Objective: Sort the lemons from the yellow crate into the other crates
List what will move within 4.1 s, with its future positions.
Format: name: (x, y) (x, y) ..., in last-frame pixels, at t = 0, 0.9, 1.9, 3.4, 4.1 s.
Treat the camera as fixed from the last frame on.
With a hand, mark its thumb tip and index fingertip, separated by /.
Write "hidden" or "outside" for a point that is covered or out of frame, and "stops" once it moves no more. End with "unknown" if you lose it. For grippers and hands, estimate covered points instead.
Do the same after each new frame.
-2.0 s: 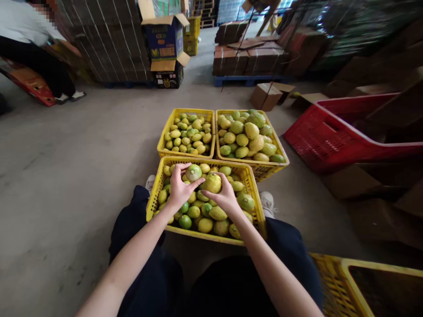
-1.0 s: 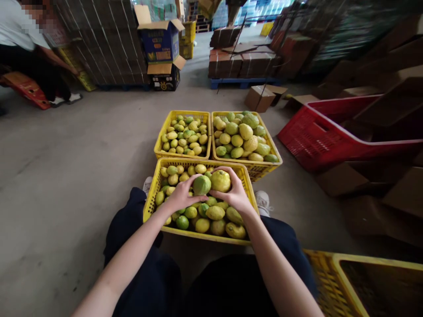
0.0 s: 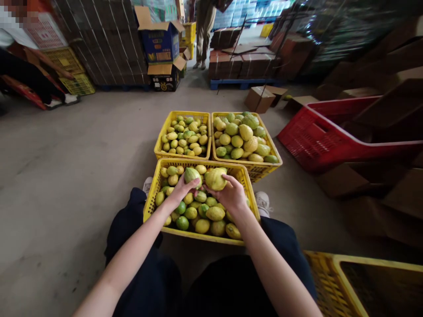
left hand: (199, 178)/(198, 178) (205, 186)/(197, 172) (193, 169)/(193, 173) (193, 172)/(197, 173) (189, 172)/(195, 174)
right hand: (221, 173)/(213, 174) (219, 174)/(216, 167) (210, 176)/(211, 171) (219, 172)/(212, 175) (218, 171)/(211, 173)

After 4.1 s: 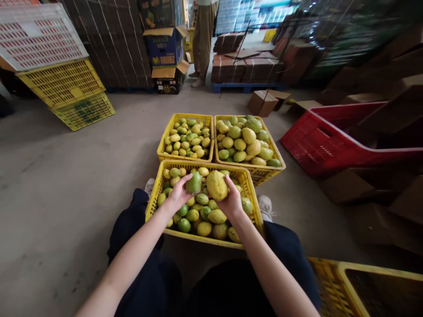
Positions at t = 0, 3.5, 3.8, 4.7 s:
large yellow lemon: (217, 185) hidden (262, 134) (262, 134)
left hand: (193, 174)/(198, 176) (184, 186)/(183, 183) (185, 186)/(183, 184) (169, 208)/(166, 206)

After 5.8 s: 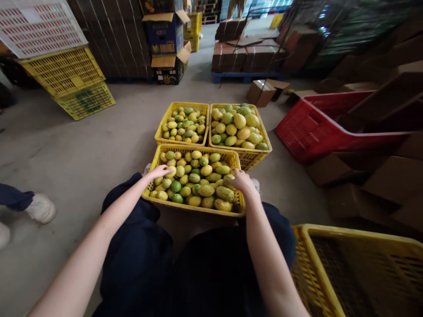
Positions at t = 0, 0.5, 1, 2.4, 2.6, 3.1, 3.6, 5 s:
small yellow lemon: (171, 172) (164, 174) (180, 163) (189, 159) (192, 165) (191, 165) (189, 162) hidden
large yellow-green lemon: (229, 181) (228, 179) (218, 165) (212, 165) (208, 169) (207, 169) (207, 169) (201, 167)
left hand: (174, 171)/(170, 172) (170, 168)/(168, 174) (180, 156)/(186, 164) (201, 168)/(194, 159) (204, 175)/(198, 164) (204, 176)/(196, 165) (203, 173)/(195, 166) unknown
right hand: (224, 180)/(229, 172) (224, 178)/(231, 172) (223, 156)/(223, 156) (216, 153)/(215, 157) (210, 157)/(209, 159) (211, 156)/(206, 161) (210, 157)/(205, 161) (196, 167)/(204, 162)

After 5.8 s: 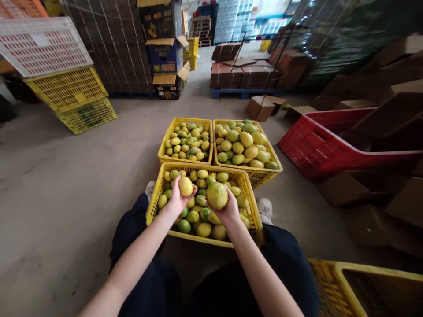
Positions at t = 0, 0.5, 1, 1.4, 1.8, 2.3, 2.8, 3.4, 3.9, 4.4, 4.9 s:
small yellow lemon: (186, 187) (186, 189) (189, 191) (183, 192) (184, 194) (181, 194) (182, 190) (189, 194) (190, 195) (193, 196) hidden
large yellow-green lemon: (217, 195) (218, 195) (218, 196) (213, 202) (214, 204) (215, 203) (215, 202) (213, 201) (214, 200) (215, 202) (215, 203)
left hand: (180, 176)/(187, 178) (181, 179)/(188, 180) (182, 181)/(191, 182) (179, 181)/(185, 181) (180, 186)/(186, 183) (176, 187)/(183, 183) (178, 186)/(186, 183) (185, 188)/(190, 185) (186, 188)/(193, 186) (187, 188)/(197, 188) unknown
right hand: (222, 185)/(218, 186) (222, 187)/(217, 188) (224, 186)/(219, 187) (218, 187)/(213, 191) (220, 195)/(215, 195) (221, 195)/(217, 194) (221, 193)/(218, 193) stops

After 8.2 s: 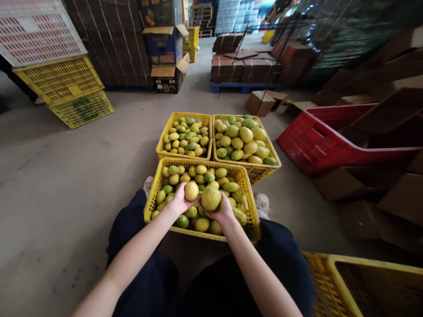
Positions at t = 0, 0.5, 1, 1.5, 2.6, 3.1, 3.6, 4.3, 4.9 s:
small yellow lemon: (192, 191) (192, 191) (192, 189) (191, 190) (190, 189) (198, 247) hidden hidden hidden
large yellow-green lemon: (211, 198) (211, 199) (210, 199) (211, 200) (211, 200) (244, 192) (243, 191) (220, 198) (223, 203)
left hand: (187, 181)/(192, 182) (187, 182)/(192, 182) (189, 180)/(194, 178) (189, 179)/(195, 178) (189, 180)/(194, 180) (207, 254)/(203, 244) (184, 177)/(181, 181) (183, 204)/(188, 197) (180, 206)/(182, 200)
right hand: (215, 190)/(211, 187) (215, 190)/(212, 189) (215, 189)/(211, 187) (214, 189)/(212, 189) (214, 189)/(211, 189) (250, 186)/(245, 180) (250, 186)/(244, 180) (225, 191)/(221, 190) (228, 196)/(226, 195)

